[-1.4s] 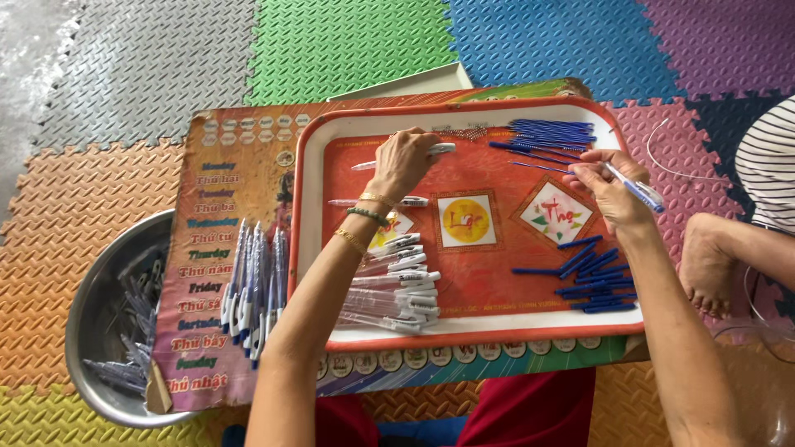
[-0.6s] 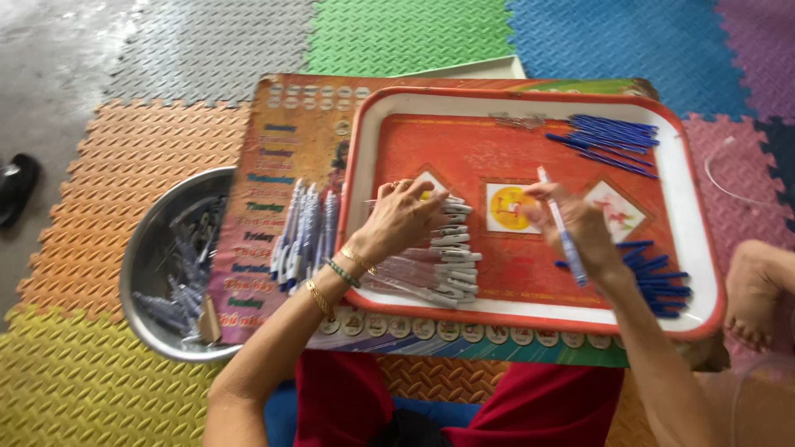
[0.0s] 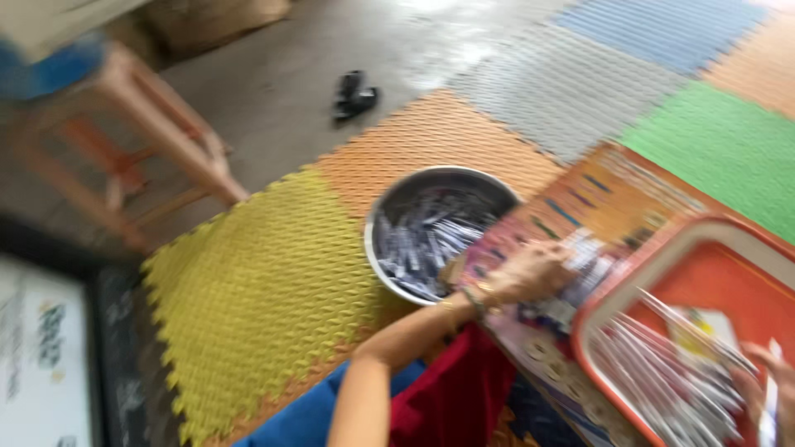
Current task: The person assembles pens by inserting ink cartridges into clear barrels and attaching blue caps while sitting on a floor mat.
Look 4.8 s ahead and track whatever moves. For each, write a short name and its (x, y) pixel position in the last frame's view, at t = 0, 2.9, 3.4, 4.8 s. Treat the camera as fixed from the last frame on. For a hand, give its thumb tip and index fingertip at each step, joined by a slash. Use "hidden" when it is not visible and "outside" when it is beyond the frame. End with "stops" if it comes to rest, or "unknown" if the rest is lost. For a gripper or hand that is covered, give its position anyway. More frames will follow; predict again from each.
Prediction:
clear pen with blue end: (770, 397) (763, 438) outside outside
clear pen with white grip: hidden (676, 353) (650, 370) (653, 370)
blue pen cap: hidden hidden (697, 335) (719, 354)
left hand: (574, 273)/(574, 265) (677, 368)/(705, 360) (648, 373)/(685, 354) (655, 376)/(683, 364)
right hand: (734, 365)/(748, 340) (722, 432)/(733, 429) (700, 394)/(707, 400) (786, 392)/(775, 372)

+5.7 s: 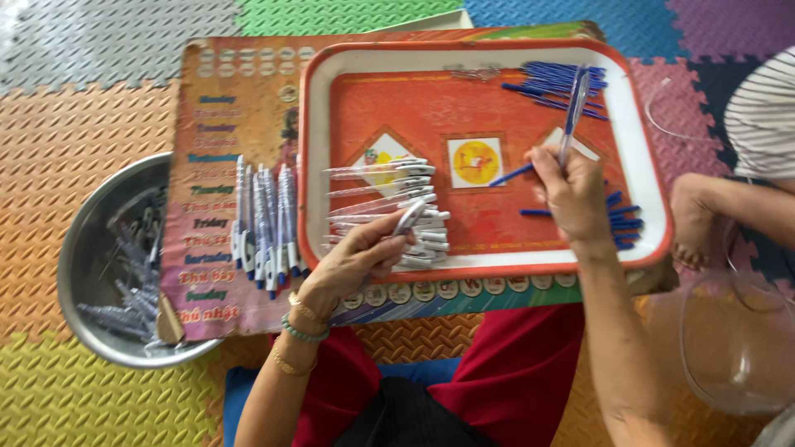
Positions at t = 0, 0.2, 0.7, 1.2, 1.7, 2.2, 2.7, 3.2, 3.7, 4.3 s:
clear pen with blue end: (573, 118) (595, 161) (510, 168) (514, 155) (568, 142) (613, 94) (552, 107) (544, 81) (544, 92) (554, 80)
clear pen with white grip: (395, 238) (396, 231) (418, 206) (390, 148) (374, 159) (421, 73) (386, 137) hidden hidden hidden
blue pen cap: (511, 175) (575, 190) hidden hidden hidden hidden hidden hidden hidden hidden
thin blue ink cartridge: hidden hidden hidden (462, 178) (497, 172) (557, 118) (549, 118) (545, 125) stops
bunch of blue ink cartridges: (562, 79) (562, 79) (562, 79) (562, 79) (562, 79) (562, 79) (562, 79) (562, 79) (555, 86) (547, 88)
left hand: (400, 240)/(414, 206) (398, 239)/(412, 205) (431, 207)/(451, 202) (406, 163)/(417, 172) (385, 165)/(397, 158) (434, 92)/(436, 102) (398, 137)/(408, 135) (450, 114)/(457, 104) (516, 118)/(514, 108) (450, 79)/(457, 77)
right hand: (535, 150)/(529, 162) (578, 185)/(582, 191) (479, 181)/(449, 185) (479, 180)/(466, 180) (524, 170)/(515, 172) (584, 120)/(576, 122) (564, 125)/(564, 124) (550, 101)/(554, 95) (544, 109)/(550, 106) (551, 101)/(556, 93)

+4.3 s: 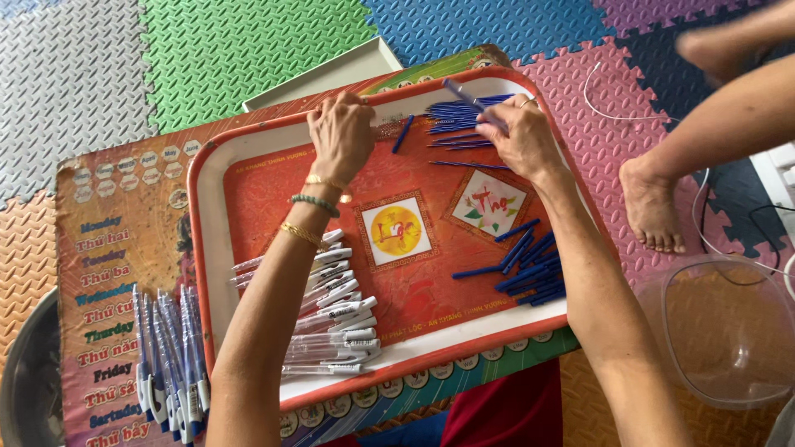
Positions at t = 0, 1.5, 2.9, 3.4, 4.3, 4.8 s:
clear pen with blue end: (476, 106) (469, 122) (522, 92) (506, 112) (414, 116) (490, 278)
left hand: (367, 127)/(375, 123) (441, 125)/(437, 112) (373, 202)/(369, 180) (377, 188)/(369, 183) (147, 323)/(144, 304) (172, 351)/(154, 351)
right hand: (478, 128)/(482, 118) (477, 135)/(478, 127) (523, 111)/(525, 107) (533, 127)/(522, 118) (416, 133)/(427, 135) (461, 280)/(436, 270)

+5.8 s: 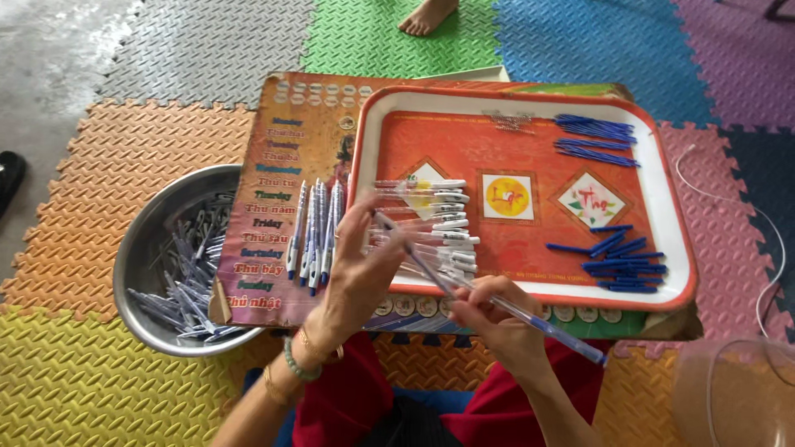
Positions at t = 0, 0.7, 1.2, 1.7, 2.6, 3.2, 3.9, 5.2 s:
clear pen with blue end: (534, 320) (548, 283) (526, 271) (528, 274) (506, 206) (627, 201) (510, 195) (559, 174)
clear pen with white grip: (410, 252) (428, 254) (437, 257) (439, 258) (438, 264) (422, 263) (428, 193) (437, 191)
blue pen cap: (379, 216) (433, 206) (444, 213) (448, 212) (471, 235) (584, 240) hidden hidden
left hand: (408, 251)/(403, 221) (431, 258)/(441, 231) (441, 268)/(448, 241) (443, 266)/(447, 244) (446, 268)/(456, 247) (438, 266)/(451, 248) (443, 218)/(448, 229) (470, 205)/(468, 193)
right hand: (453, 308)/(472, 305) (479, 267)/(465, 261) (451, 257)/(462, 255) (449, 256)/(459, 256) (472, 221)/(467, 235) (599, 226)/(593, 232) (480, 204)/(460, 211) (530, 198)/(522, 208)

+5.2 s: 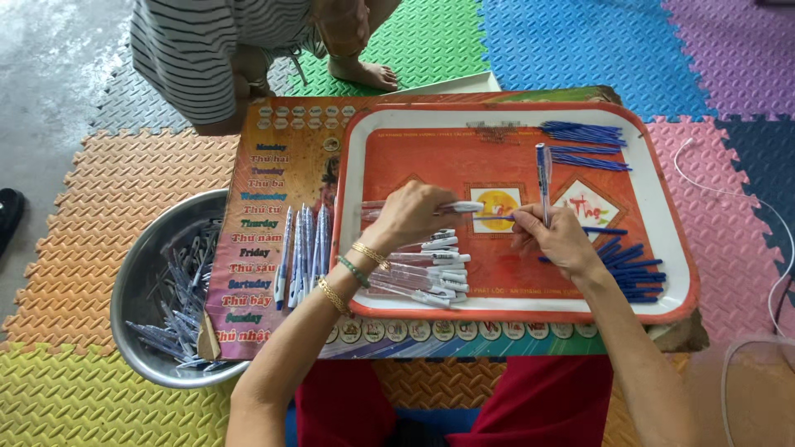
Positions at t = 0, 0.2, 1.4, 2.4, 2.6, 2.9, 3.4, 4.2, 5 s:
clear pen with blue end: (544, 186) (545, 183) (559, 204) (589, 247) (581, 260) (551, 265) (569, 283) (499, 299) (532, 263)
clear pen with white grip: (422, 210) (422, 215) (397, 211) hidden hidden hidden hidden hidden hidden
clear pen with white grip: (284, 257) (284, 257) (284, 257) (284, 257) (284, 257) (284, 257) (279, 283) (406, 259) (373, 193)
blue pen cap: hidden hidden hidden hidden hidden hidden (301, 322) (361, 262) (391, 141)
left hand: (456, 223)/(454, 210) (453, 228)/(448, 220) (428, 221)/(422, 208) (288, 253)/(295, 232) (276, 262)/(295, 241) (276, 280)/(289, 265) (279, 293)/(288, 284) (350, 267)/(353, 264) (371, 192)/(386, 178)
right hand: (517, 212)/(510, 222) (519, 209)/(513, 217) (578, 211)/(565, 196) (532, 222)/(530, 216) (529, 220)/(536, 219) (520, 230)/(529, 219) (533, 243)/(539, 230) (458, 263)/(454, 255) (472, 238)/(451, 230)

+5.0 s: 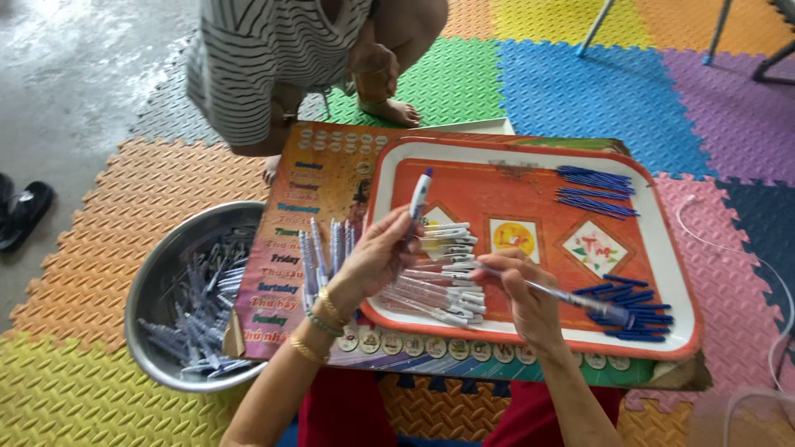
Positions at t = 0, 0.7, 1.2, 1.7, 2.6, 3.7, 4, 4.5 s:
clear pen with blue end: (559, 294) (541, 261) (543, 261) (528, 277) (551, 223) (616, 263) (596, 232) (532, 211)
clear pen with white grip: (411, 217) (455, 246) (454, 247) (456, 254) (460, 274) (446, 291) (454, 278) (457, 205)
blue pen cap: (430, 173) (476, 201) (471, 202) (472, 211) (496, 238) hidden hidden hidden
left hand: (407, 216)/(421, 205) (455, 235)/(466, 224) (456, 232)/(465, 234) (459, 238)/(462, 240) (473, 258)/(487, 241) (471, 264)/(484, 256) (486, 259)/(498, 248) (477, 211)/(485, 220)
right hand: (503, 266)/(482, 258) (480, 240)/(488, 238) (481, 243)/(487, 242) (469, 252)/(475, 251) (498, 232)/(488, 226) (618, 277)/(627, 274) (560, 243)/(544, 240) (502, 218)/(490, 219)

